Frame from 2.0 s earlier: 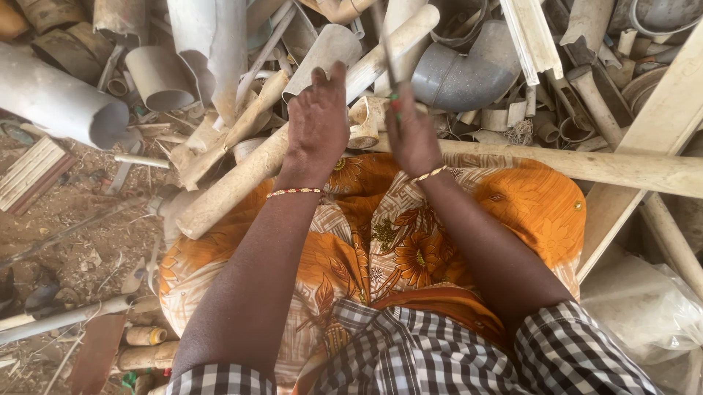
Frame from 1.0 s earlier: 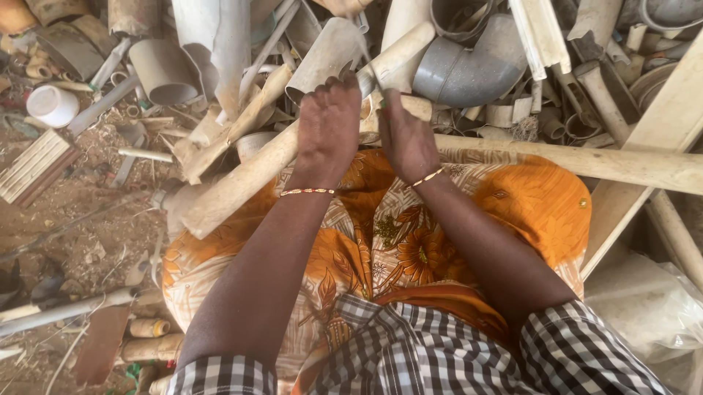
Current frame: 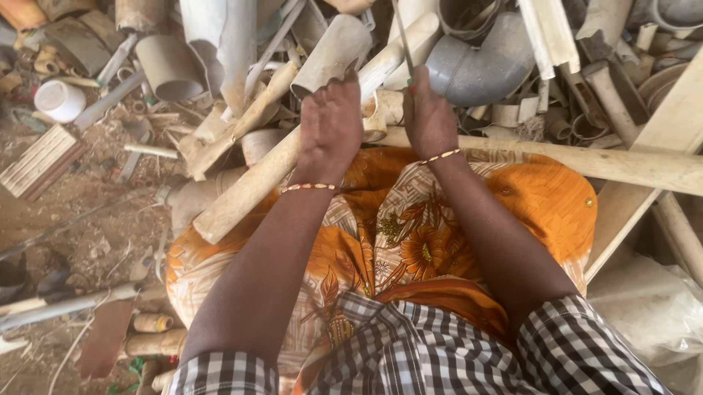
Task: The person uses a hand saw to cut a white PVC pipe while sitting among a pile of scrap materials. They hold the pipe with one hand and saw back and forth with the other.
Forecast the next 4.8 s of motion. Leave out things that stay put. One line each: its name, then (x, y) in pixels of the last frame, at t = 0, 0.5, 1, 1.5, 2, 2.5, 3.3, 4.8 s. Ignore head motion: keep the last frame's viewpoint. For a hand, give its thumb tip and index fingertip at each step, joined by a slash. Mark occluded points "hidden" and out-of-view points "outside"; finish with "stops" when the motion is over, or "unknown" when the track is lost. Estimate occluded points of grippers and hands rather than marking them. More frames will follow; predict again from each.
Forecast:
saw blade with green and red handle: (405, 49) (386, 57) (418, 44) (410, 49) (389, 57) (400, 56) (410, 49) (407, 57)
left hand: (348, 101)/(344, 76) (354, 90)/(346, 62) (361, 100)/(348, 75) (352, 87)/(351, 65) (347, 88)/(346, 59) (357, 101)/(349, 65) (362, 104)/(347, 74) (352, 92)/(343, 73)
right hand: (407, 93)/(409, 84) (395, 88)/(402, 85) (409, 88)/(413, 82) (409, 81)/(416, 77) (391, 94)/(398, 88) (402, 82)/(409, 85) (403, 83)/(406, 80) (409, 92)/(415, 86)

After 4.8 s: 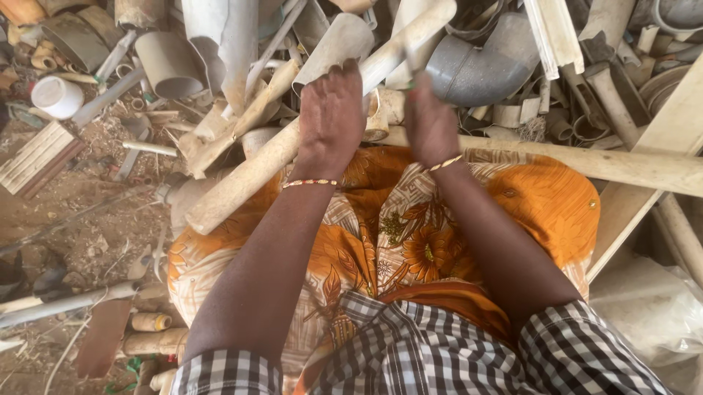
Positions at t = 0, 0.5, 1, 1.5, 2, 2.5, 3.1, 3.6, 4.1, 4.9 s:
long dirty white PVC pipe: (322, 114) (308, 115) (311, 120) (300, 128) (310, 121) (313, 121) (311, 122) (315, 119) (320, 119) (314, 127)
saw blade with green and red handle: (409, 57) (398, 60) (379, 68) (398, 64) (387, 62) (406, 60) (433, 46) (397, 67) (402, 66) (413, 69)
left hand: (354, 92)/(344, 72) (356, 87)/(348, 66) (352, 87)/(349, 67) (348, 95)/(346, 73) (351, 93)/(348, 72) (362, 91)/(350, 69) (353, 86)/(348, 65) (355, 89)/(353, 67) (359, 91)/(359, 65) (358, 93)/(358, 76)
right hand: (411, 92)/(416, 86) (405, 95)/(407, 90) (394, 100)/(399, 91) (399, 97)/(400, 92) (396, 102)/(402, 97) (419, 81)/(417, 98) (423, 85)/(428, 80) (415, 88)/(412, 100) (404, 105)/(412, 97) (407, 101)/(410, 95)

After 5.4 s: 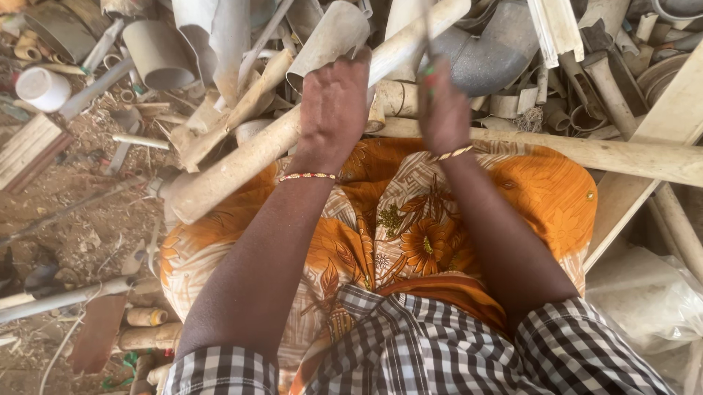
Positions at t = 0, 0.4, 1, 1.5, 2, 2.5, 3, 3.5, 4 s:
long dirty white PVC pipe: (319, 108) (315, 110) (303, 120) (301, 120) (304, 118) (302, 115) (299, 121) stops
saw blade with green and red handle: (427, 42) (401, 58) (418, 49) (398, 61) (430, 39) (399, 54) (422, 44) (399, 65) (426, 41)
left hand: (364, 82)/(359, 54) (370, 86)/(358, 53) (369, 89)/(353, 70) (358, 86)/(349, 69) (357, 90)/(346, 56) (346, 75)/(348, 50) (347, 83)/(347, 62) (345, 85)/(346, 72) (355, 95)/(344, 61)
right hand: (429, 73)/(431, 72) (410, 92)/(414, 92) (413, 88)/(416, 77) (412, 89)/(413, 87) (417, 77)/(420, 75) (412, 88)/(413, 83) (418, 81)/(419, 79) (403, 89)/(407, 84) (419, 82)/(421, 80)

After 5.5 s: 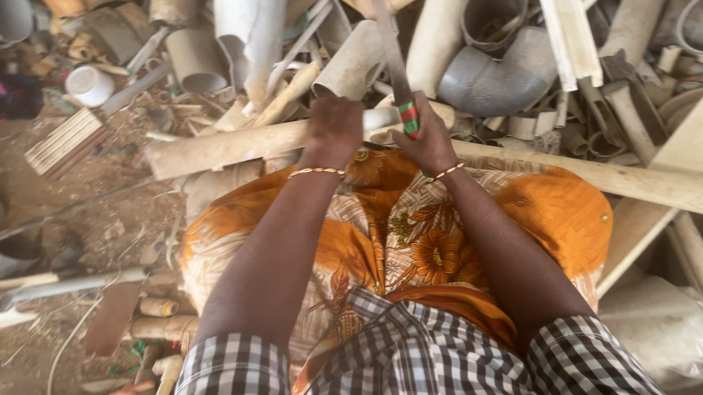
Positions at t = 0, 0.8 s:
long dirty white PVC pipe: (299, 135) (321, 49)
saw blade with green and red handle: (397, 72) (534, 58)
left hand: (352, 119)/(348, 125) (360, 71)/(332, 58)
right hand: (395, 132)/(407, 105) (492, 89)/(532, 70)

